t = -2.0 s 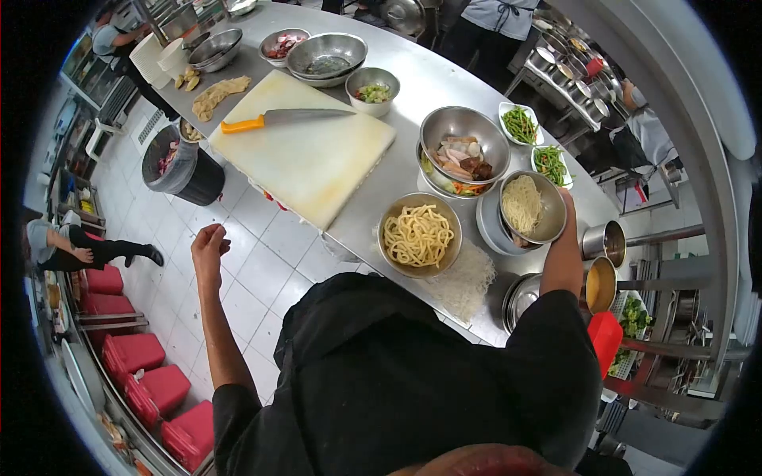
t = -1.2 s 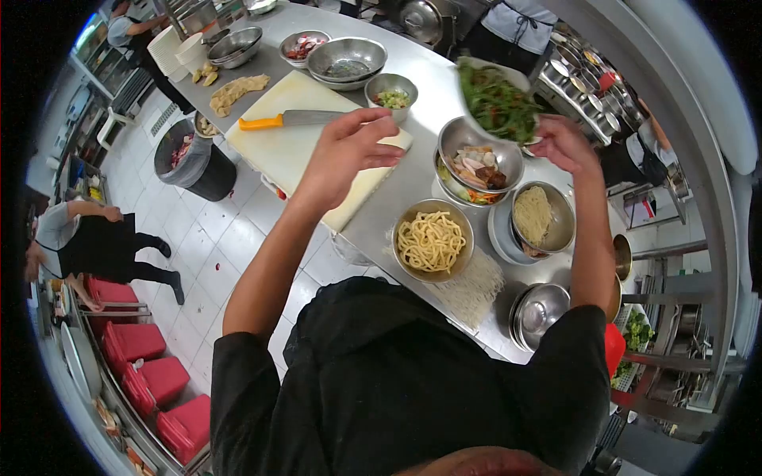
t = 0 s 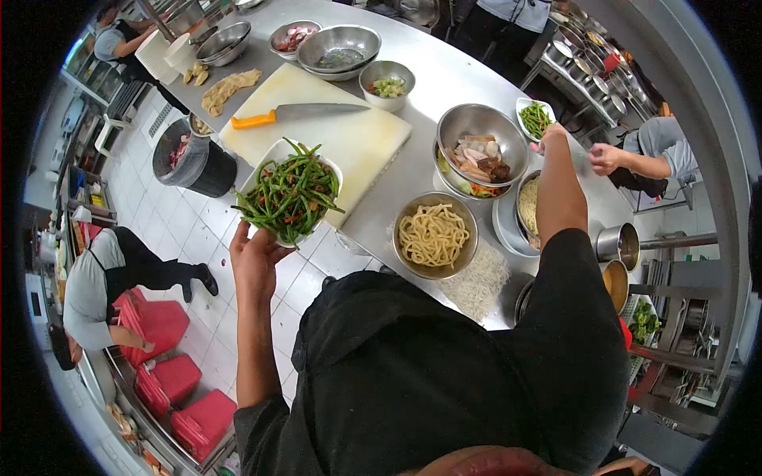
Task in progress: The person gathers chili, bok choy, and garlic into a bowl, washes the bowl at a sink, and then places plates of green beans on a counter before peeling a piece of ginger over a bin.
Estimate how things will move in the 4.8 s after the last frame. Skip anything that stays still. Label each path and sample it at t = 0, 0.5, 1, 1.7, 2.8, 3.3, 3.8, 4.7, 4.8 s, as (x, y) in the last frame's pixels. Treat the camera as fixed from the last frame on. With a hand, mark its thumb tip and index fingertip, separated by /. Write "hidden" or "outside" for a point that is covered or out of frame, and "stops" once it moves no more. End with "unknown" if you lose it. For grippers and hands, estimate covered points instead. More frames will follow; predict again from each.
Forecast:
white plate of green beans: (289, 193) (254, 234) (223, 257) (162, 368) (100, 256) (83, 207) (85, 160) (91, 139) (87, 142)
white plate of green beans: (536, 119) (536, 118) (536, 80) (277, 123) (160, 151) (139, 136) (139, 110) (127, 105) (122, 107)
left hand: (269, 228)/(262, 210) (247, 263)/(242, 245) (227, 282)/(219, 263) (181, 372)/(173, 357) (125, 281)/(124, 276) (100, 226)/(100, 221) (96, 177)/(97, 176) (98, 147)/(99, 145) (94, 149)/(96, 148)
right hand: (549, 125)/(545, 127) (530, 132)/(536, 132) (546, 101)/(542, 98) (317, 135)/(305, 125) (172, 143)/(170, 144) (147, 132)/(147, 132) (145, 106)/(146, 106) (126, 106)/(131, 103) (122, 108)/(127, 105)

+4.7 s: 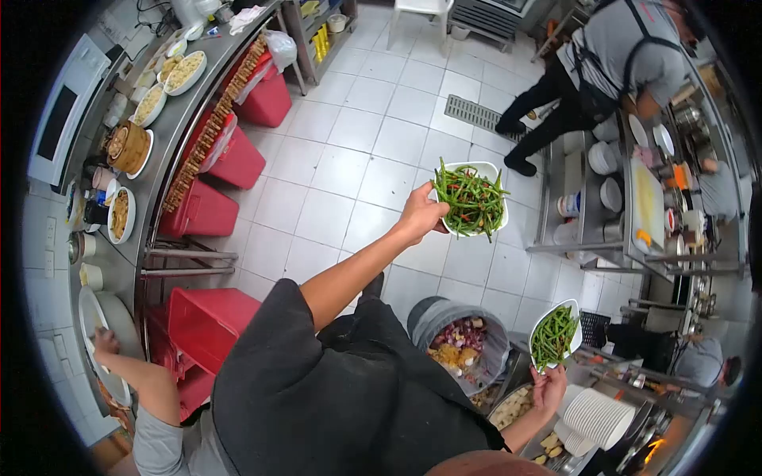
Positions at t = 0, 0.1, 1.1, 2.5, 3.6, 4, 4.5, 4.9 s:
white plate of green beans: (470, 200) (457, 171) (241, 23) (212, 7) (216, 10) hidden hidden hidden
white plate of green beans: (555, 336) (554, 317) (358, 13) (194, 43) (194, 43) hidden hidden hidden
left hand: (445, 211)/(447, 189) (435, 189)/(437, 169) (247, 87)/(241, 87) (223, 36)/(214, 46) (282, 121)/(286, 126) (327, 196)/(333, 199) (423, 260)/(430, 268) (441, 238)/(446, 234)
right hand: (549, 369)/(554, 352) (550, 352)/(554, 335) (384, 16)/(375, 18) (217, 15)/(215, 21) (203, 42)/(200, 46) (222, 134)/(220, 142) (232, 298)/(235, 306) (345, 427)/(352, 430)

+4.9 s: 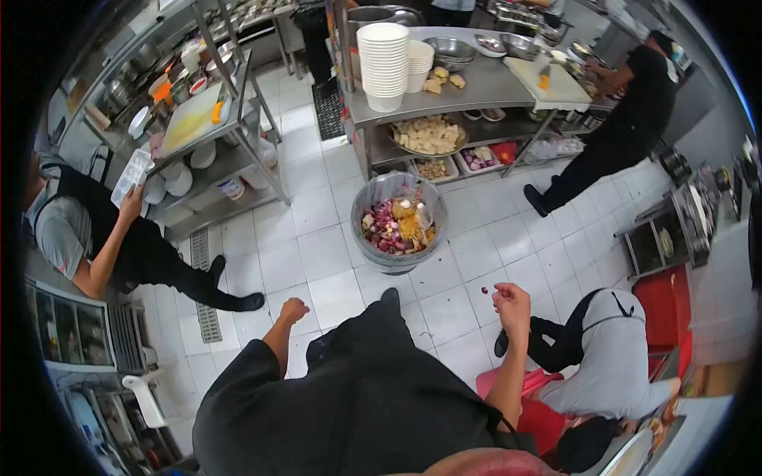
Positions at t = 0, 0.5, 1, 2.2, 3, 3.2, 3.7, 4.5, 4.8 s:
piece of ginger: (457, 81) (457, 81) (457, 81) (481, 88) (358, 169) (356, 182) (351, 171) (386, 149) (385, 160)
metal peeler on a multicolored cord: hidden hidden hidden hidden hidden hidden (345, 73) (368, 160) (383, 169)
left hand: (308, 309)/(303, 305) (280, 275)/(274, 273) (357, 216)/(351, 212) (486, 86)/(485, 75) (351, 147)/(355, 145) (348, 160)/(352, 156) (359, 137)/(336, 140) (386, 119)/(390, 124) (379, 131)/(387, 135)
right hand: (496, 297)/(496, 288) (448, 214)/(445, 210) (482, 174)/(478, 171) (506, 136)/(504, 136) (356, 49)/(367, 34) (333, 34)/(354, 21) (345, 77)/(341, 76) (366, 144)/(364, 166) (361, 161)/(363, 178)

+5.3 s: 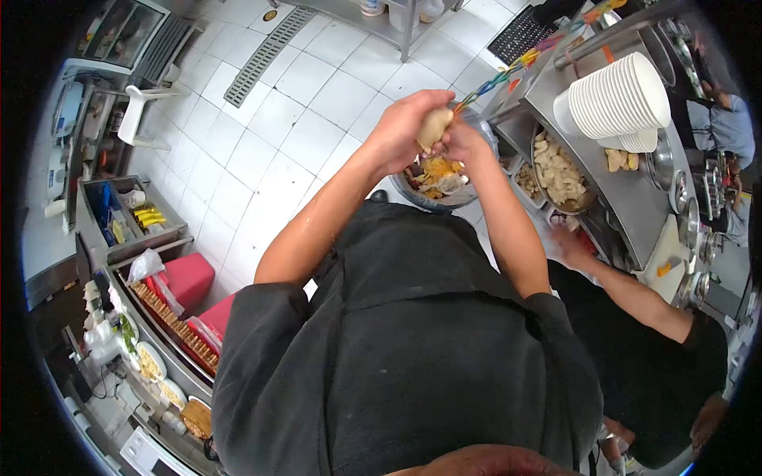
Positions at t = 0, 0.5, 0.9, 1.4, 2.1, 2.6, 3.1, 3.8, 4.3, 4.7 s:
piece of ginger: (433, 126) (391, 121) (422, 122) (454, 126) (467, 136) (461, 141) (454, 141) (465, 129) (460, 128) (458, 133)
metal peeler on a multicolored cord: (460, 129) (423, 95) (448, 99) (483, 104) (500, 115) (496, 118) (501, 104) (503, 127) (498, 120) (503, 109)
left hand: (434, 93)/(453, 108) (381, 104)/(401, 106) (413, 106)/(429, 108) (447, 107)/(458, 113) (459, 115)/(471, 115) (454, 122)/(466, 123) (449, 120)/(465, 137) (452, 117)/(471, 120) (452, 118)/(466, 116) (451, 116)/(465, 125)
right hand: (432, 111)/(424, 117) (441, 80)/(432, 72) (460, 89)/(452, 77) (497, 86)/(493, 83) (510, 106)/(510, 94) (504, 111)/(505, 101) (502, 101)/(504, 99) (520, 109)/(512, 109) (515, 104)/(509, 103) (511, 100)/(508, 97)

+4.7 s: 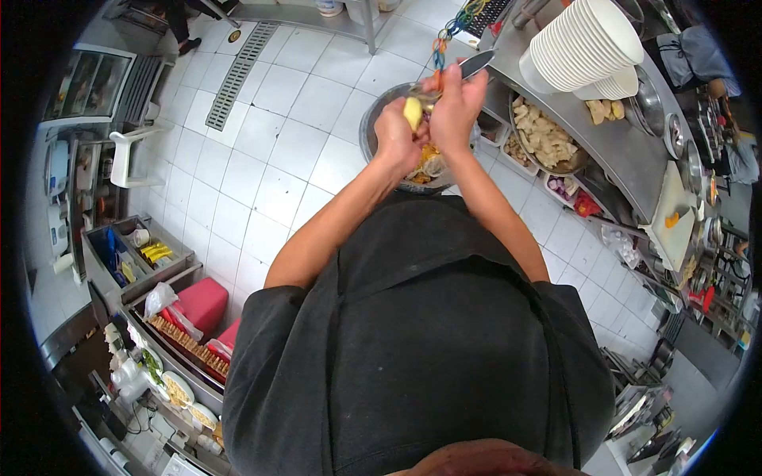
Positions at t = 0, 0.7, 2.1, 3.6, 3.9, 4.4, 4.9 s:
piece of ginger: (412, 113) (411, 106) (420, 121) (421, 124) (415, 140) (410, 116) (414, 109)
metal peeler on a multicolored cord: (449, 77) (444, 86) (462, 82) (454, 99) (454, 107) (463, 76) (467, 101)
left hand: (402, 98)/(417, 104) (396, 88)/(417, 91) (414, 113)/(414, 111) (432, 130)/(430, 106) (415, 148)/(419, 123) (407, 112)/(418, 102) (405, 105)/(422, 96)
right hand: (455, 66)/(453, 64) (459, 64)/(450, 60) (477, 61)/(467, 59) (473, 67)/(463, 73) (458, 91)/(454, 96) (479, 55)/(470, 60) (476, 84)/(472, 88)

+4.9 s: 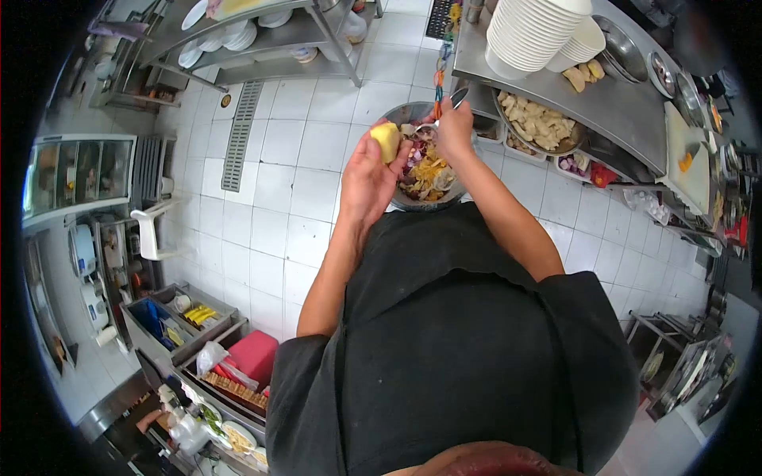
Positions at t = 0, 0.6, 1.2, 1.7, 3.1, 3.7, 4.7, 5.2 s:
piece of ginger: (385, 140) (378, 134) (393, 148) (378, 149) (393, 148) (395, 153) (399, 151) (397, 158)
metal peeler on a multicolored cord: (442, 113) (408, 103) (409, 112) (422, 102) (408, 106) (424, 101) (421, 108) (438, 107)
left hand: (374, 140)/(390, 126) (360, 125)/(383, 119) (374, 134)/(393, 128) (365, 145)/(381, 134) (385, 145)/(397, 135) (385, 149)/(399, 137) (395, 149)/(402, 137) (388, 154)/(401, 144)
right hand: (444, 94)/(442, 99) (419, 75)/(410, 83) (416, 83)/(410, 92) (425, 79)/(423, 86) (415, 79)/(409, 85) (431, 78)/(424, 81) (423, 86)/(417, 87) (436, 96)/(436, 101)

